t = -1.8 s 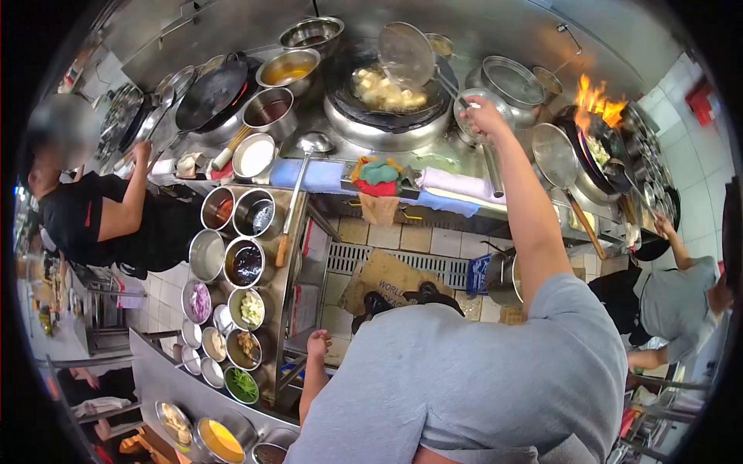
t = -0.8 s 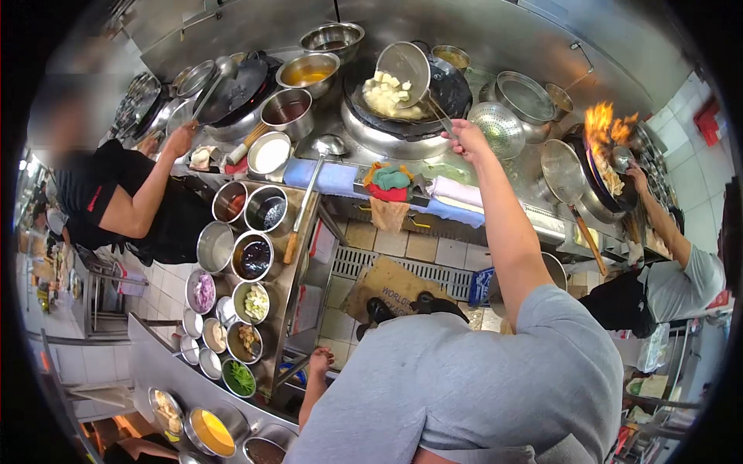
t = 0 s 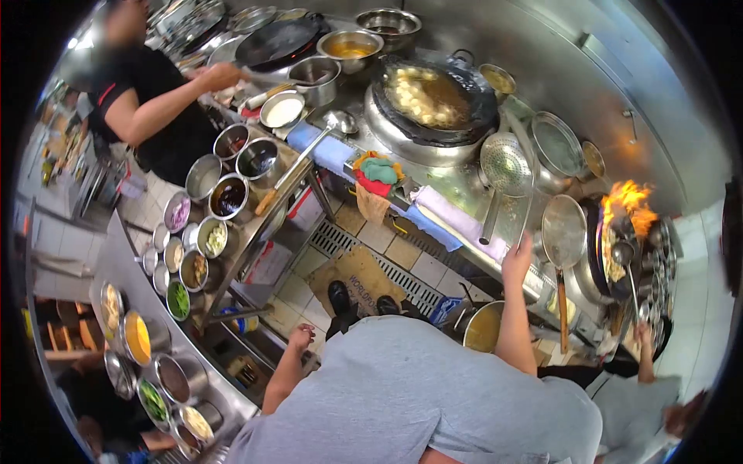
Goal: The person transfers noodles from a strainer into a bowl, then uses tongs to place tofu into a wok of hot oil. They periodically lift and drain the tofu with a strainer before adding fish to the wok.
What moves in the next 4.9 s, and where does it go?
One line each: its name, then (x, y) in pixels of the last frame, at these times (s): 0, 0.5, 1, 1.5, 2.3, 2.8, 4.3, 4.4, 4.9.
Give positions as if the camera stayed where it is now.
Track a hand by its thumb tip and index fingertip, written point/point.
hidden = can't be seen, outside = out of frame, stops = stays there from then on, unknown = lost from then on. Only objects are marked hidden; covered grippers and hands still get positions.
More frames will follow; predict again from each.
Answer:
wire-handled mesh strainer: (520, 139) hidden hidden hidden hidden (503, 204) (477, 73) (466, 79) (431, 77)
orange cloth: (371, 205) (371, 205) (371, 205) (371, 205) (371, 205) (371, 205) (348, 228) (372, 201) (372, 201)
left hand: (309, 328)/(312, 324) (316, 342)/(312, 334) outside outside outside (270, 353)/(263, 341) (321, 259)/(314, 258) (300, 277)/(294, 277) (287, 297)/(287, 300)
right hand: (515, 242)/(524, 227) (484, 159)/(455, 141) (313, 367)/(298, 361) (260, 363)/(248, 356) (280, 385)/(269, 378) (425, 311)/(421, 312) (513, 137)/(515, 130) (501, 139)/(501, 133) (470, 151)/(468, 142)

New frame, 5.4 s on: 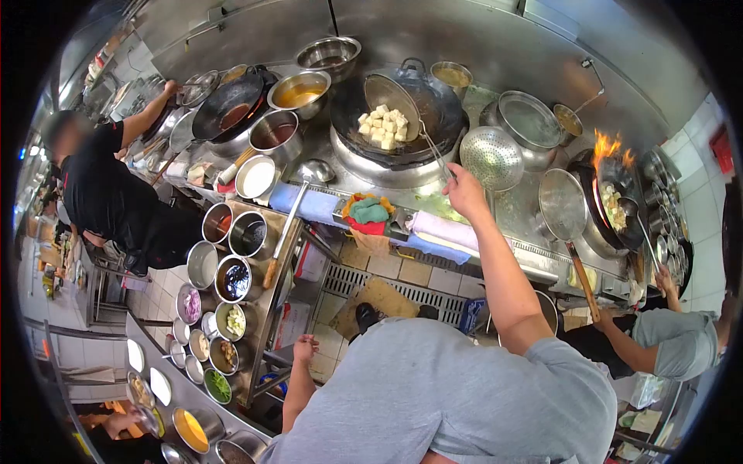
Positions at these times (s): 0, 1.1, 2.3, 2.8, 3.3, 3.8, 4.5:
wire-handled mesh strainer: (391, 108) (440, 93) (417, 84) (438, 100) (501, 68) (451, 83) (394, 116)
left hand: (311, 333)/(312, 334) (316, 362)/(315, 363) (318, 349)/(318, 348) (317, 360)/(316, 359) (313, 361)/(312, 360) (315, 352)/(315, 351) (318, 377)/(316, 374)
right hand: (451, 179)/(450, 164) (479, 148)/(481, 132) (479, 154)/(474, 141) (484, 147)/(482, 139) (505, 104)/(501, 99) (505, 127)/(502, 114) (468, 162)/(460, 154)

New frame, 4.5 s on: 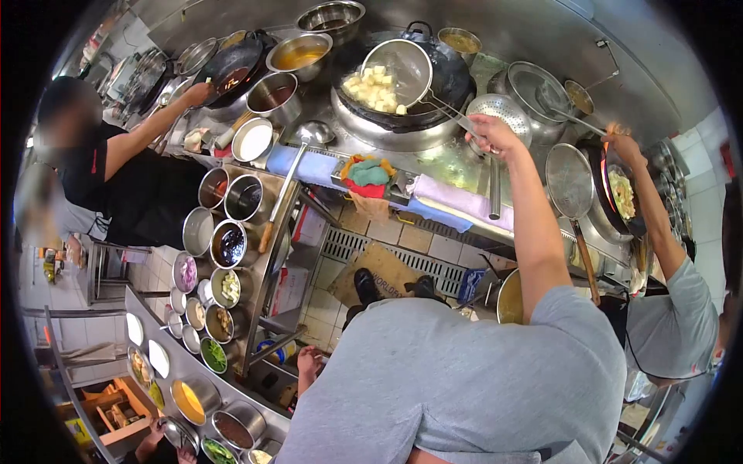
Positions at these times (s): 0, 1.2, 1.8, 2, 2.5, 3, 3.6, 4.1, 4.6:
wire-handled mesh strainer: (396, 74) (444, 48) (384, 75) (408, 65) (460, 39) (441, 53) (451, 55) (446, 46) (442, 50)
tofu cubes: (373, 89) (390, 82) stops
left hand: (313, 345)/(312, 341) (317, 338)/(316, 333) (311, 338)/(309, 335) (306, 338)/(305, 331) (311, 338)/(311, 332) (310, 315)/(312, 307) (309, 323)/(312, 316) (313, 323)/(315, 316) (310, 317)/(312, 310)
right hand: (474, 126)/(466, 118) (512, 90)/(506, 77) (479, 127)/(470, 114) (488, 125)/(483, 113) (511, 127)/(510, 116) (502, 125)/(502, 113) (508, 119)/(505, 109) (504, 105)/(502, 88) (500, 106)/(495, 89)

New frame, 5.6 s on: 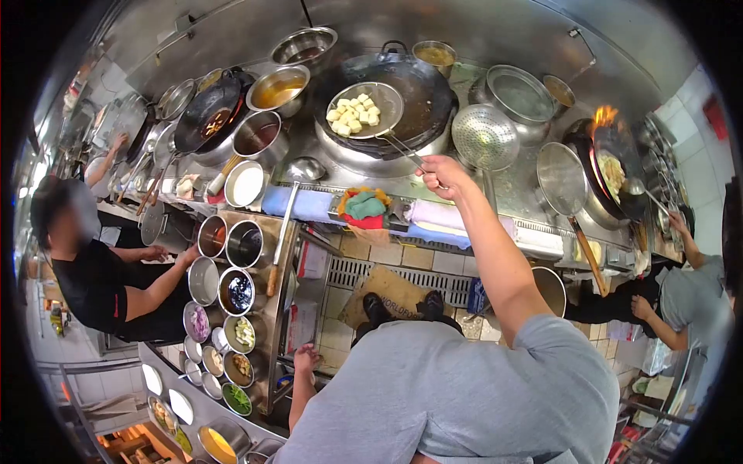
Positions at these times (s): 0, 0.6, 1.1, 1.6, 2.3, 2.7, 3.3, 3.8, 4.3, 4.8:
wire-handled mesh strainer: (366, 110) (366, 114) (494, 116) (497, 84) (384, 97) (430, 71) (511, 114) (509, 97) (563, 270) outside
perforated steel skimmer: (485, 137) (485, 137) (485, 137) (485, 137) (485, 137) (485, 137) (488, 142) (494, 159) (538, 235) outside
tofu cubes: (353, 114) (356, 116) (490, 121) (482, 140) (482, 140) (482, 140) (497, 148) (502, 162) (552, 286) outside
left hand: (311, 348)/(311, 344) (321, 341)/(321, 335) (325, 342)/(326, 337) (318, 320)/(319, 319) (346, 366)/(345, 361) (389, 305)/(388, 305) (494, 191)/(498, 200) (477, 230)/(474, 232) (433, 307)/(440, 302) outside
right hand: (424, 163)/(422, 158) (427, 163)/(425, 161) (537, 203)/(536, 189) (529, 184)/(532, 168) (414, 136)/(411, 133) (494, 137)/(498, 133) (555, 200)/(556, 191) (517, 205)/(526, 189) (475, 387)/(490, 376) outside

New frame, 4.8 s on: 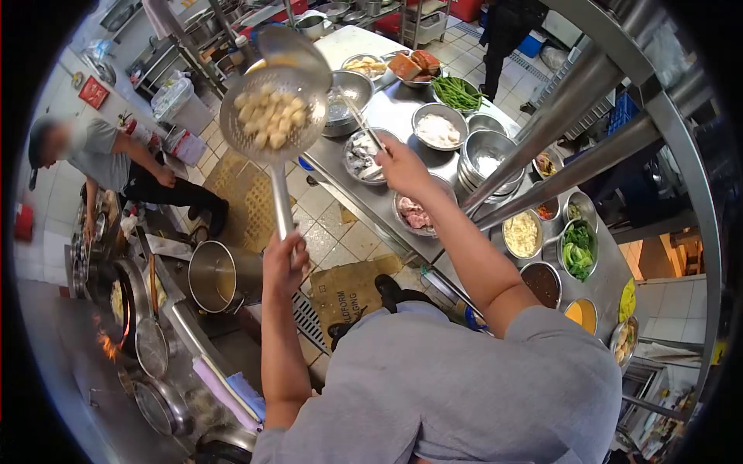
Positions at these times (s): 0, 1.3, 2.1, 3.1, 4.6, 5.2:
wire-handled mesh strainer: (295, 60) (196, 410) stops
perforated steel skimmer: (273, 113) (193, 413) stops
tofu cubes: (272, 115) (313, 112) (313, 112) hidden hidden hidden
small steel fish bowl: (367, 157) (367, 157) (311, 232) outside stops
raw fish pieces: (365, 157) (365, 157) (309, 234) outside stops
left hand: (295, 232)/(295, 226) (209, 399)/(209, 397) (305, 253)/(309, 253) outside (258, 411)/(241, 389) (254, 461)/outside
right hand: (379, 152)/(374, 135) (232, 383)/(224, 379) (316, 231)/(312, 232) (201, 321)/(202, 317) (249, 404)/(241, 401) (255, 436)/(243, 447)

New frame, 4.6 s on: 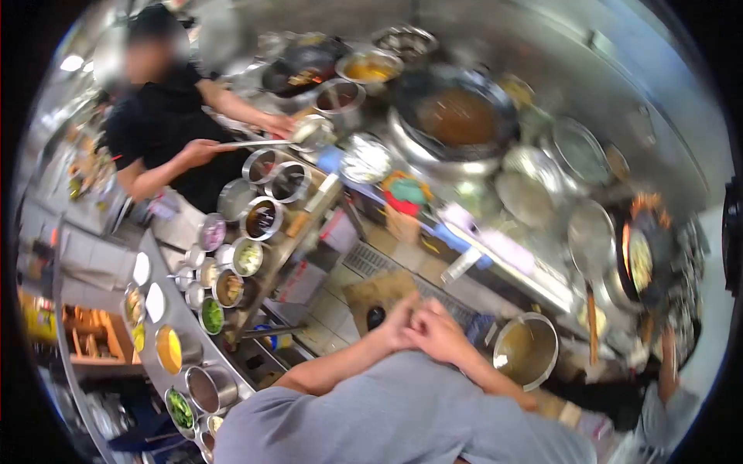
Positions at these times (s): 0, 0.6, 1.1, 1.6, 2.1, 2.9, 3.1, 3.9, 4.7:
small steel fish bowl: (365, 159) (365, 159) (365, 159) (365, 159) (365, 159) (398, 95) (423, 91) (412, 86) (413, 77)
raw fish pieces: (365, 159) (365, 159) (365, 159) (365, 159) (365, 159) (399, 92) (423, 87) (429, 96) (433, 104)
long metal tongs: hidden (374, 193) (396, 154) (420, 122) (406, 131) (456, 79) (467, 72) (448, 103) (443, 85)
left hand: (417, 289)/(444, 307) (406, 224)/(407, 202) (409, 178)/(417, 158) (428, 175)/(430, 137) (369, 168)/(378, 170) (380, 98)/(381, 103) (409, 93)/(408, 98) (417, 94)/(412, 93) (409, 77)/(404, 83)
right hand: (412, 324)/(425, 322) (411, 263)/(434, 223) (457, 213)/(465, 205) (420, 197)/(445, 167) (430, 182)/(457, 167) (508, 83)/(502, 54) (513, 74)/(513, 67) (473, 115)/(483, 110) (481, 94)/(488, 87)

